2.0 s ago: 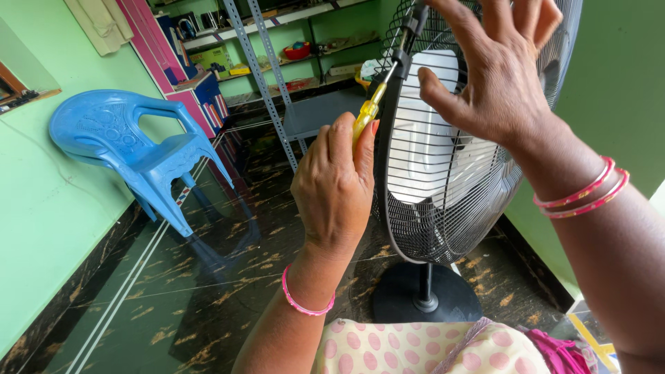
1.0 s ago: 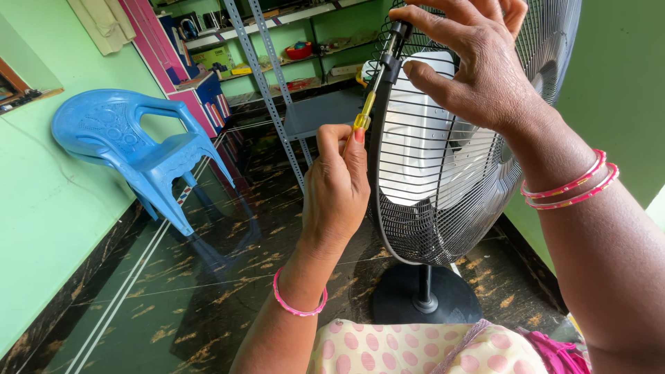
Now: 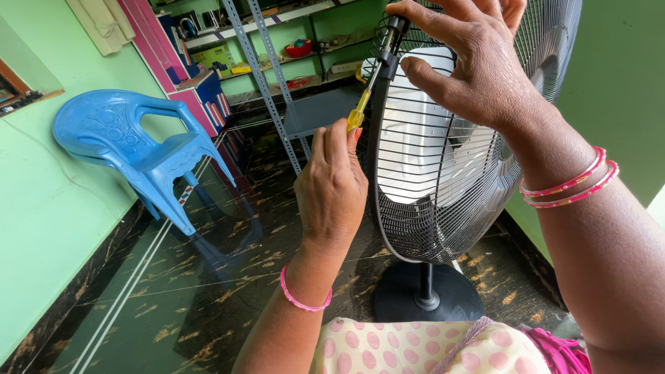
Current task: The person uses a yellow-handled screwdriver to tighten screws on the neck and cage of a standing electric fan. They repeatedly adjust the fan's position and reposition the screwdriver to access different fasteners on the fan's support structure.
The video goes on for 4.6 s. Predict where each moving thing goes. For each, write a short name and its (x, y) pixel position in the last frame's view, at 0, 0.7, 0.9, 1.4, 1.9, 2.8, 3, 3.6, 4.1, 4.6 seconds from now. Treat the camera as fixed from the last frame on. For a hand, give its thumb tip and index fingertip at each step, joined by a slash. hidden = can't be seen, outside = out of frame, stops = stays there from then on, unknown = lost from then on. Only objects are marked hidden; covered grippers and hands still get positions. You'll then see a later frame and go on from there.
left hand: (355, 130)/(344, 121) (355, 133)/(347, 128) (366, 135)/(344, 128) (364, 138)/(350, 131) (356, 137)/(343, 128) (367, 135)/(350, 135) (345, 126)/(334, 118) (353, 132)/(360, 136) (357, 126)/(349, 131) (347, 118)/(371, 135)

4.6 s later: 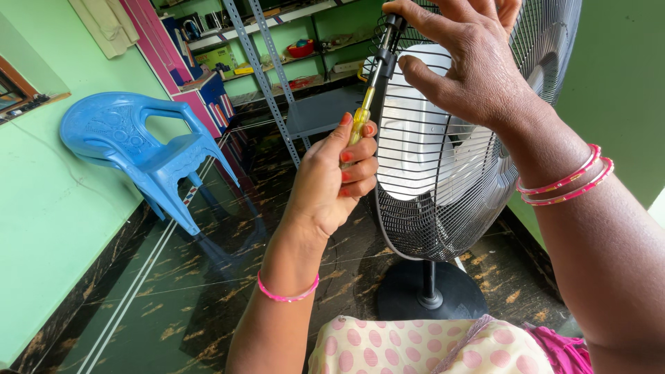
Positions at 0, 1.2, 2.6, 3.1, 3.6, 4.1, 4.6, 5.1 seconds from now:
yellow-handled screwdriver: (363, 114) (354, 112) (359, 122) (355, 117) (360, 117) (374, 124) (357, 114) (360, 121)
left hand: (346, 115)/(369, 132) (358, 125)/(357, 116) (344, 133)/(366, 129) (353, 135)/(347, 117) (358, 127)/(371, 123) (366, 132)/(388, 136) (354, 128)/(366, 126) (369, 131)/(360, 128)

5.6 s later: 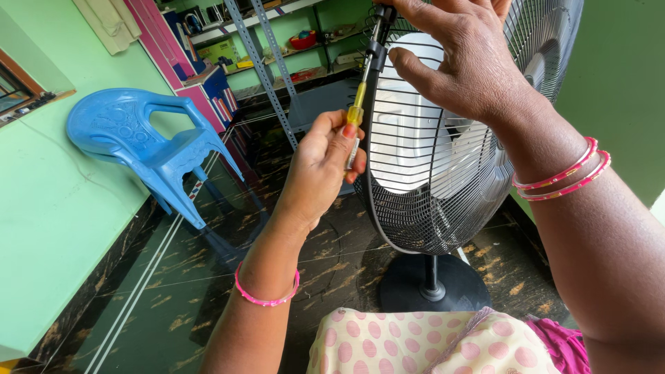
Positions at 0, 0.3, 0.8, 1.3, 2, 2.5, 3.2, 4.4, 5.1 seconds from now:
black pedestal fan: (455, 129) (456, 129) (455, 129) (456, 130) (454, 129) (453, 129) (453, 129) (460, 114) (459, 117)
left hand: (352, 125)/(362, 123) (361, 123)/(371, 128) (355, 117)/(346, 120) (341, 117)/(368, 118) (362, 123)/(350, 116) (343, 117)/(360, 130) (344, 113)/(350, 120) (362, 117)/(355, 108) (350, 108)/(350, 103)
right hand: (402, 59)/(396, 1) (404, 60)/outside (405, 60)/(397, 0) (405, 59)/(398, 0) (405, 57)/outside (401, 60)/(395, 2) (403, 58)/(395, 0) (395, 49)/outside (396, 50)/outside

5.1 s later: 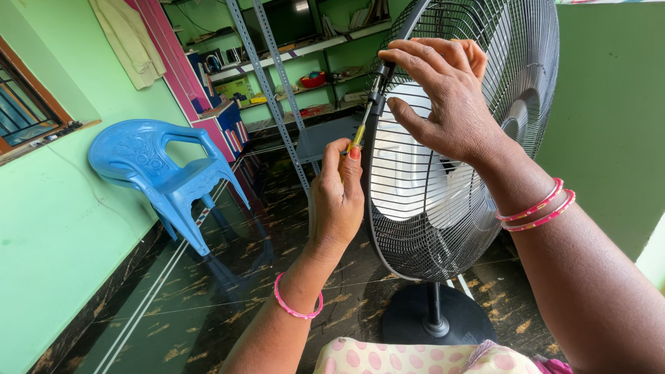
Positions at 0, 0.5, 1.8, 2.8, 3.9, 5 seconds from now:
left hand: (355, 149)/(355, 145) (358, 147)/(371, 151) (350, 160)/(356, 150) (344, 153)/(367, 169) (364, 156)/(357, 156) (361, 152)/(363, 156)

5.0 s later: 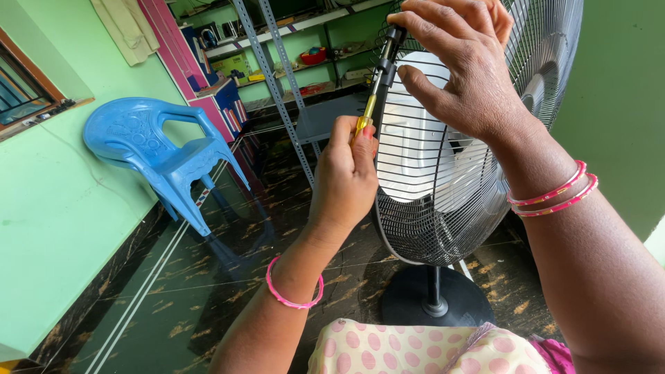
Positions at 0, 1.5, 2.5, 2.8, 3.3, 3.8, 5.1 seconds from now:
yellow-handled screwdriver: (365, 123) (362, 122) (357, 117) (356, 117) (342, 141) (348, 214) (348, 185)
left hand: (367, 127)/(369, 132) (357, 121)/(366, 124) (356, 131)/(348, 110) (354, 128)/(344, 111) (346, 152)/(337, 135) (354, 222)/(350, 208) (353, 196)/(348, 178)
right hand: (411, 73)/(400, 23) (406, 73)/(398, 23) (410, 72)/(401, 22) (409, 72)/(398, 21) (380, 91)/(397, 12) (390, 77)/(395, 36) (384, 83)/(386, 41)

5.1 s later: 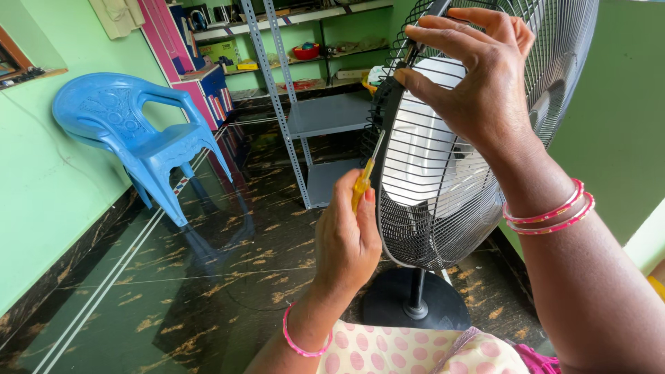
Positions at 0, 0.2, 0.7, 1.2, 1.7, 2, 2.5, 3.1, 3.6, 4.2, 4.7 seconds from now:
yellow-handled screwdriver: (363, 182) (367, 163) (358, 150) (363, 130) (372, 119) (374, 118) (367, 122) (366, 124) (369, 122) (372, 117) (374, 122)
left hand: (367, 193)/(362, 175) (374, 171)/(367, 155) (365, 158)/(359, 144) (368, 138)/(364, 128) (379, 129)/(371, 118) (380, 128)/(372, 119) (370, 129)/(364, 115) (370, 135)/(363, 121) (373, 132)/(365, 118) (376, 127)/(368, 112) (367, 116)/(382, 123)

